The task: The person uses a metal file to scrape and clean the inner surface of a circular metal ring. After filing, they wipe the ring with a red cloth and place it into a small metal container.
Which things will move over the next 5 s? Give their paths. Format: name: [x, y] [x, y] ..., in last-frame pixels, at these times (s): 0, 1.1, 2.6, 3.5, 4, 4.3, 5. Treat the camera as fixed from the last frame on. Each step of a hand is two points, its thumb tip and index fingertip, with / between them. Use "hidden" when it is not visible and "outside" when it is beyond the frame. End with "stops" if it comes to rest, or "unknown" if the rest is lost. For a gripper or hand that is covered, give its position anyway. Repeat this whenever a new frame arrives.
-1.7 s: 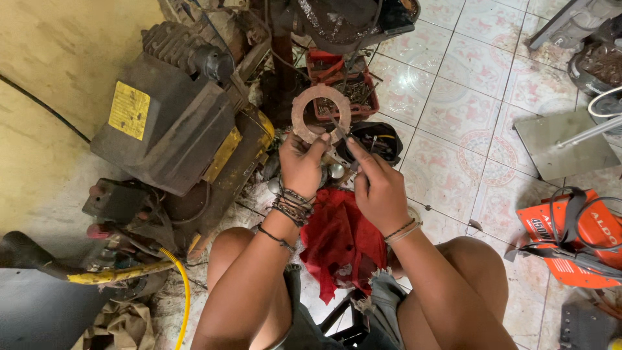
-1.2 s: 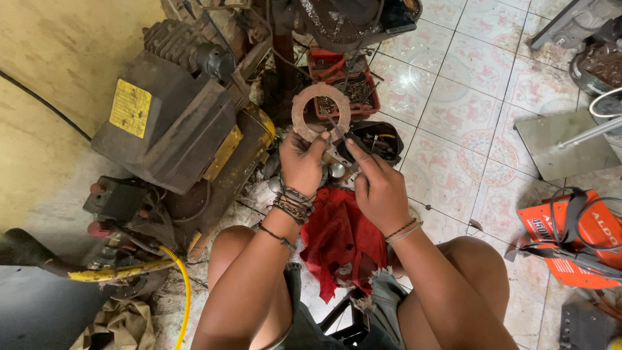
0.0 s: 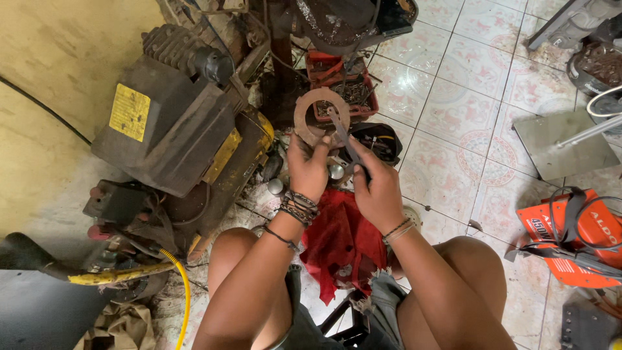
thin metal file blade: [348, 144] [335, 137] [333, 140] [330, 133] stops
right hand: [359, 166]/[350, 139] [360, 171]/[341, 146] [354, 173]/[337, 146] [354, 170]/[339, 142] [354, 171]/[338, 145] [354, 171]/[338, 146] [350, 167]/[335, 140]

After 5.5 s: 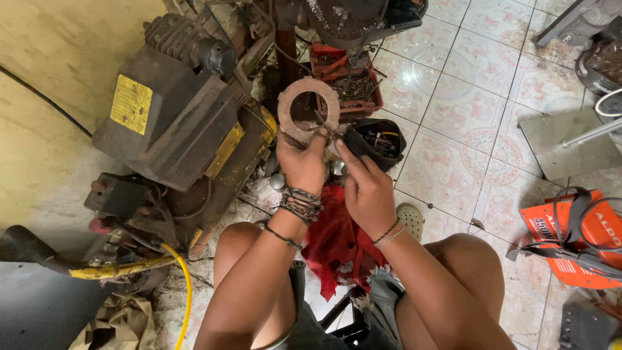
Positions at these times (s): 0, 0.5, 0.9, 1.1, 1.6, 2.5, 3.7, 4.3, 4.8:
notched metal ring: [308, 109] [321, 116] [320, 113] [320, 113] [318, 109] [313, 110] [306, 104] [305, 106] [328, 117]
thin metal file blade: [330, 131] [333, 127] [331, 126] [331, 124] [346, 133] [334, 134] [355, 153] [337, 138] [339, 131]
left hand: [319, 128]/[302, 115] [333, 137]/[318, 125] [329, 136]/[311, 122] [329, 134]/[314, 122] [318, 132]/[305, 116] [314, 132]/[300, 118] [313, 126]/[291, 106] [306, 126]/[282, 118] [326, 136]/[317, 122]
right hand: [356, 169]/[338, 143] [355, 161]/[339, 132] [354, 164]/[339, 138] [354, 162]/[339, 134] [362, 157]/[352, 128] [357, 169]/[340, 141] [372, 171]/[355, 146] [364, 174]/[344, 144] [358, 167]/[344, 134]

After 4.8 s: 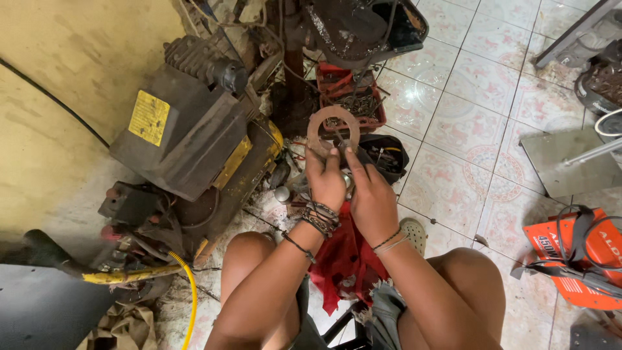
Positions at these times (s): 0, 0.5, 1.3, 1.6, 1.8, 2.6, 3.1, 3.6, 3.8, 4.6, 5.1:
notched metal ring: [333, 131] [337, 140] [320, 139] [315, 136] [312, 137] [320, 141] [300, 122] [325, 130] [317, 127] [318, 134] [319, 137]
thin metal file blade: [343, 145] [347, 150] [335, 166] [334, 166] [331, 164] [336, 166] [342, 162] [349, 162] [351, 167] [351, 179] [346, 180]
left hand: [331, 150]/[323, 136] [338, 155]/[332, 148] [318, 155]/[315, 148] [314, 156]/[306, 142] [311, 149]/[285, 144] [321, 158]/[310, 149] [295, 141]/[295, 133] [311, 151]/[314, 140] [312, 153]/[310, 141] [327, 157]/[313, 144] [327, 162]/[315, 153]
right hand: [361, 179]/[348, 148] [360, 185]/[351, 155] [351, 200]/[339, 170] [350, 200]/[338, 172] [350, 202]/[335, 173] [353, 202]/[340, 173] [365, 200]/[348, 174] [366, 192]/[351, 167] [364, 193]/[353, 167] [361, 195]/[349, 167] [356, 199]/[348, 173]

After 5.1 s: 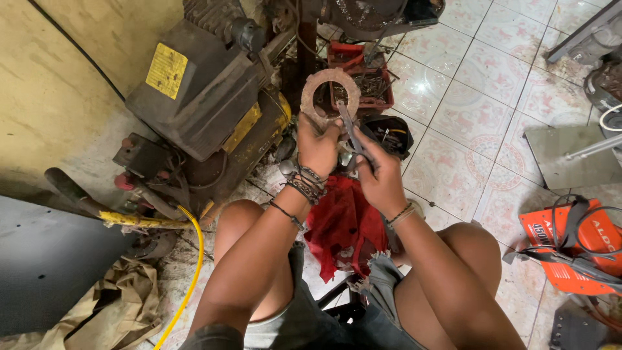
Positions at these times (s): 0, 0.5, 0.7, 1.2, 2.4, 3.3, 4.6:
left hand: [336, 122]/[325, 114] [334, 122]/[322, 118] [330, 120]/[321, 115] [335, 122]/[320, 118] [334, 113]/[325, 111] [333, 118]/[311, 116] [327, 114]/[301, 109]

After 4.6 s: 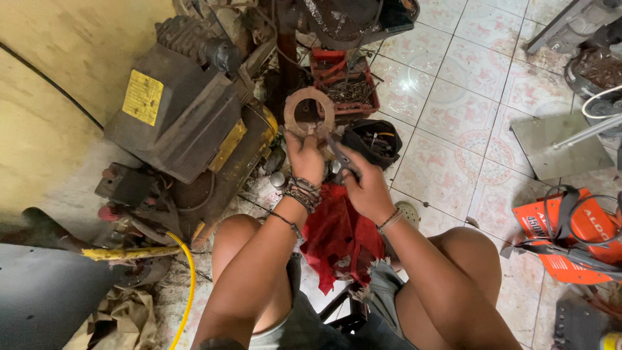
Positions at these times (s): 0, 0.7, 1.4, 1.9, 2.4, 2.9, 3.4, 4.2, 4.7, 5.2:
notched metal ring: [309, 113] [324, 156] [323, 116] [323, 113] [322, 113] [322, 113] [322, 121] [319, 133] [328, 149] [336, 163]
thin metal file blade: [341, 157] [342, 131] [413, 139] [412, 135] [412, 143] [408, 146] [406, 153] [407, 146] [362, 140] [421, 174]
left hand: [310, 129]/[284, 124] [307, 134]/[313, 135] [309, 117]/[310, 118] [306, 116]/[309, 115] [305, 115]/[310, 115] [306, 115]/[312, 116] [308, 119]/[310, 121] [306, 127]/[306, 128] [312, 138]/[314, 137] [320, 147]/[315, 146]
right hand: [346, 173]/[336, 144] [347, 144]/[346, 154] [377, 130]/[378, 140] [363, 135]/[373, 143] [362, 135]/[358, 138] [358, 141]/[359, 145] [356, 147]/[357, 148] [368, 133]/[363, 131] [368, 149]/[372, 150] [379, 159]/[388, 162]

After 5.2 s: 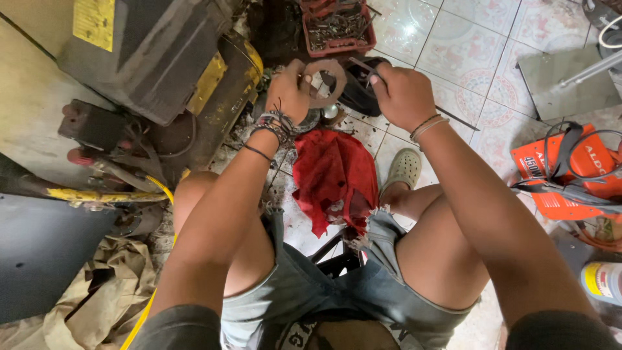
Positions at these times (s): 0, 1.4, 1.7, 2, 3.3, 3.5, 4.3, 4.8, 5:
notched metal ring: [323, 83] hidden hidden hidden [373, 132] [373, 132] hidden hidden hidden
thin metal file blade: [418, 97] [425, 156] [380, 147] [370, 148] hidden hidden hidden [474, 152] [422, 110]
red cloth: [335, 177] [341, 174] [339, 177] [333, 182] [335, 168] [334, 178] [393, 162] [376, 169] [368, 167]
left hand: [306, 71]/[301, 72] [325, 162]/[311, 141] [306, 163]/[304, 149] [290, 166]/[284, 173] [279, 140]/[277, 146] [308, 168]/[285, 173] [368, 107]/[365, 119] [346, 136]/[337, 149] [333, 134]/[323, 150]
right hand: [372, 82]/[382, 86] [383, 147]/[387, 148] [390, 158]/[392, 161] [377, 158]/[382, 159] [336, 143]/[362, 145] [345, 180]/[358, 179] [418, 145]/[419, 147] [393, 166]/[408, 168] [414, 113]/[421, 134]

